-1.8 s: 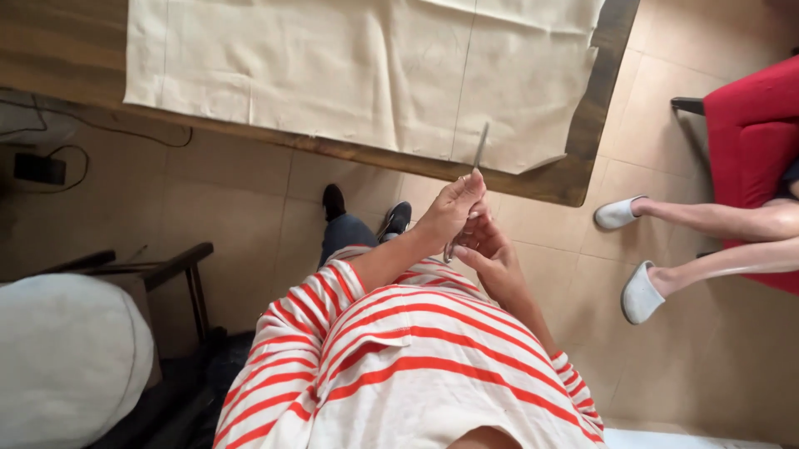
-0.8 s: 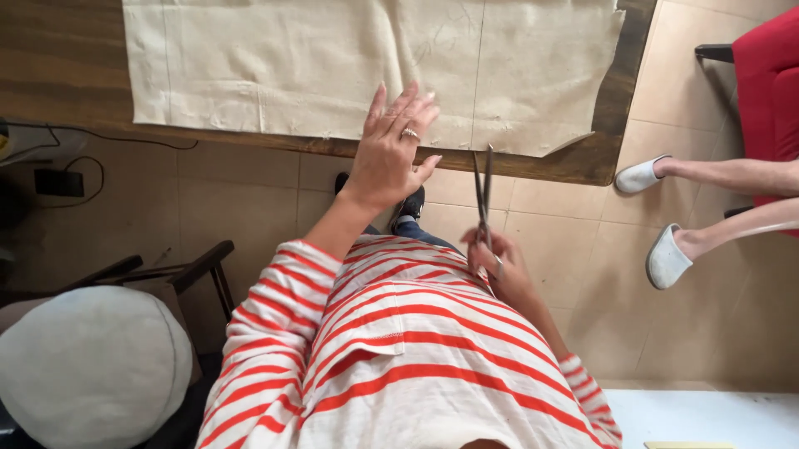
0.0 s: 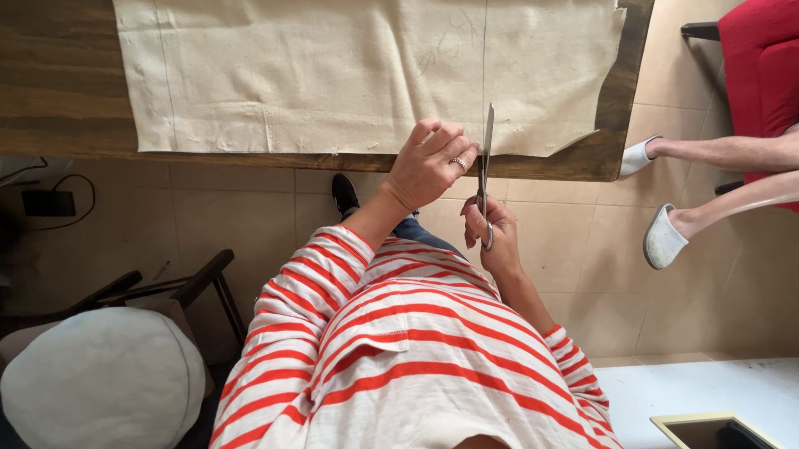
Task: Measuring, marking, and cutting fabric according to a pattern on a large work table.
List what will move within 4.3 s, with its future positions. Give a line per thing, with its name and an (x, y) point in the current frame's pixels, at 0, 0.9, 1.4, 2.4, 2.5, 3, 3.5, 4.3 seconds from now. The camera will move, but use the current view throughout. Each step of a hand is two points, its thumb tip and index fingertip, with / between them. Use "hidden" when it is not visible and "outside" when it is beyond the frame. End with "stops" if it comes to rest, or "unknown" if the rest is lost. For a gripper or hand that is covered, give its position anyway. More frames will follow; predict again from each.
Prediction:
metal fabric scissors: (484, 177) (488, 151) (493, 146) (495, 121) (495, 125) (492, 91) (499, 56) (501, 37)
large cream fabric: (368, 75) (365, 69) (368, 81) (367, 101) (368, 97) (372, 73) (376, 29) outside
left hand: (476, 147)/(472, 152) (473, 157)/(471, 159) (474, 200)/(476, 197) (463, 255)/(468, 252) (461, 253)/(465, 251) (452, 239)/(450, 239) (467, 165)/(478, 159) (476, 147)/(469, 151)
right hand: (469, 206)/(464, 213) (472, 180)/(472, 193) (481, 175)/(479, 189) (482, 144)/(482, 164) (477, 148)/(481, 168) (474, 111)/(482, 126) (484, 80)/(486, 96) (479, 70)/(486, 77)

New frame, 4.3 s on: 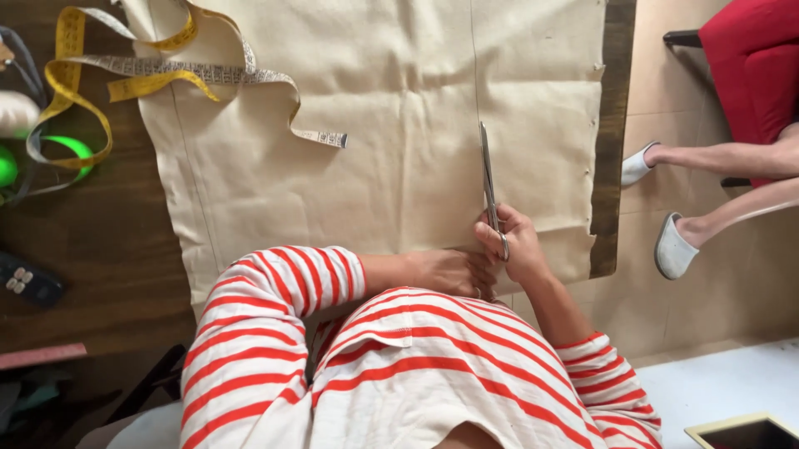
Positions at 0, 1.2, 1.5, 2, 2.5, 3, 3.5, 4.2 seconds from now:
metal fabric scissors: (489, 192) (486, 133) (483, 115) (483, 91) (480, 59) outside outside outside
large cream fabric: (381, 137) (367, 94) stops
left hand: (482, 301)/(476, 301) (483, 285)/(488, 285) (490, 250)/(501, 215) (486, 256)/(509, 215) (493, 255)/(512, 217) (489, 242)/(512, 220) (489, 238)/(512, 220) (483, 240)/(508, 228)
right hand: (474, 224)/(481, 224) (471, 165)/(477, 173) (470, 150)/(475, 157) (468, 123)/(475, 134) (466, 86)/(470, 101) (464, 34)/(474, 59) outside/(473, 21) outside

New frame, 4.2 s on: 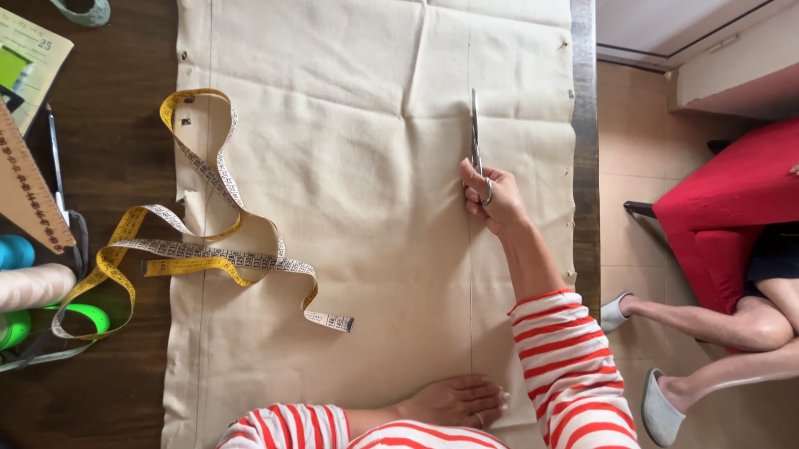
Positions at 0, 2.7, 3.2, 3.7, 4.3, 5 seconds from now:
metal fabric scissors: (476, 148) outside outside (493, 92) (488, 325) (496, 331)
yellow and white measuring tape: (200, 254) (200, 254) (200, 254) (200, 254) (215, 283) hidden
right hand: (461, 160)/(480, 185) outside/(472, 4) outside (473, 126)/(489, 158) (462, 351)/(499, 336) (466, 347)/(498, 351)

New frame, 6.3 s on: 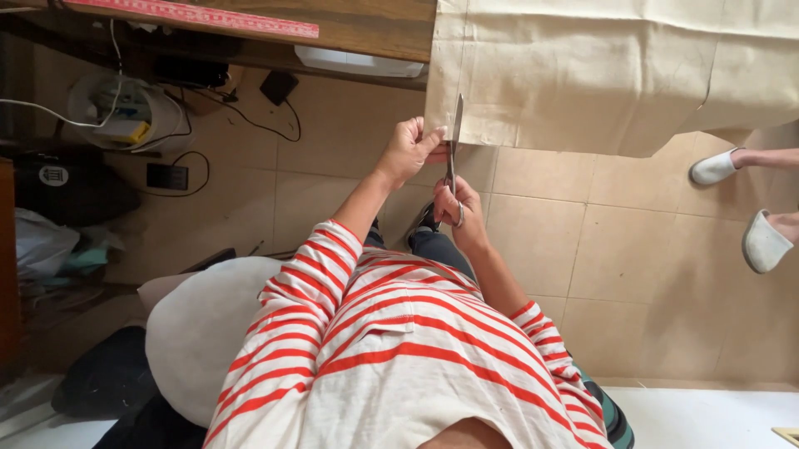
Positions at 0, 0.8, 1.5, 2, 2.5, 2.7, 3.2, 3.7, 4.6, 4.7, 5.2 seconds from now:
metal fabric scissors: (452, 161) (454, 161) (459, 130) (463, 103) (466, 71) (470, 38) (472, 4) outside outside outside outside
large cream fabric: (612, 69) (622, 58) (632, 43) (635, 33) (639, 24) (640, 21) (639, 14) outside outside outside outside
left hand: (451, 128)/(446, 135) (447, 128)/(446, 132) (452, 131)/(452, 133) (446, 134)/(441, 141) (442, 139)/(438, 149) (442, 139)/(435, 147) (431, 139)/(415, 148) (427, 142)/(410, 150) (439, 151)/(424, 153) (438, 143)/(425, 147) (449, 62)/outside
right hand: (440, 183)/(433, 192) (434, 187)/(441, 193) (438, 152)/(443, 160) (443, 129)/(449, 134) (444, 90)/(453, 107) (461, 49)/(461, 77) (466, 4)/(464, 45) outside/(470, 14) outside outside outside

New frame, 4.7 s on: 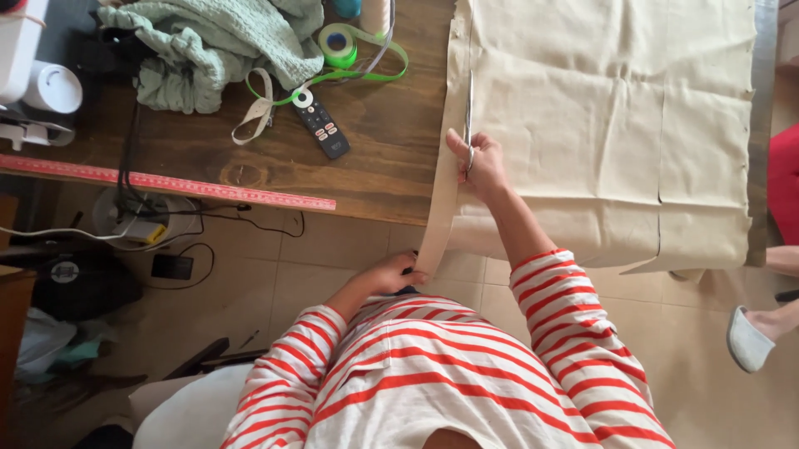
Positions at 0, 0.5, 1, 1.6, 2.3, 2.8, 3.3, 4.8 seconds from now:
metal fabric scissors: (468, 125) (467, 109) (466, 83) (470, 57) (476, 13) outside outside outside
left hand: (431, 278)/(419, 278) (439, 221)/(445, 162) (435, 233)/(445, 162) (443, 184)/(446, 172) (442, 176)/(446, 168) (442, 173)/(447, 165) (433, 182)/(445, 173) unknown
right hand: (448, 131)/(462, 146) (456, 117)/(461, 137) (453, 96)/(460, 111) (451, 71)/(466, 86) (461, 19)/(473, 45) (459, 2)/(472, 25) outside outside

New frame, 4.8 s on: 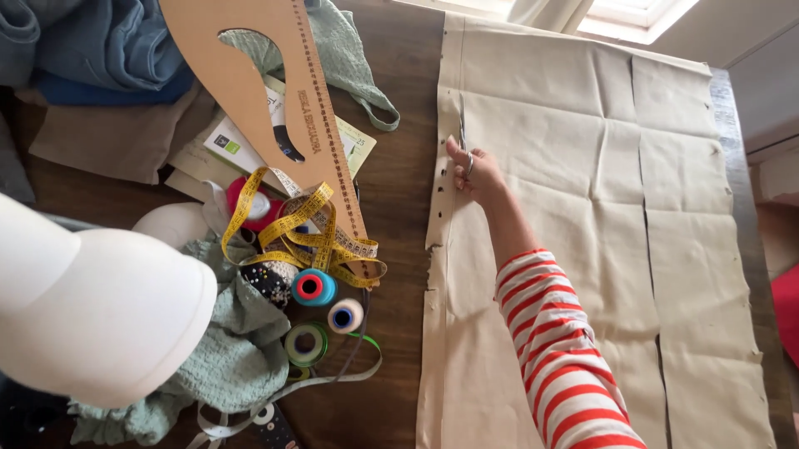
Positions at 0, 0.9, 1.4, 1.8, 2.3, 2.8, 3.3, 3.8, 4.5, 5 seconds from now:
metal fabric scissors: (463, 137) (465, 80) (469, 57) (472, 139) outside outside outside outside outside (460, 333)
large cream fabric: (587, 237) (587, 237) (587, 237) (587, 237) (587, 237) (580, 418) outside outside (609, 423) (596, 340)
right hand: (448, 136)/(459, 157) (451, 76)/(457, 101) (453, 51)/(464, 80) (466, 160)/(479, 176) outside outside outside outside outside (452, 343)/(451, 357)

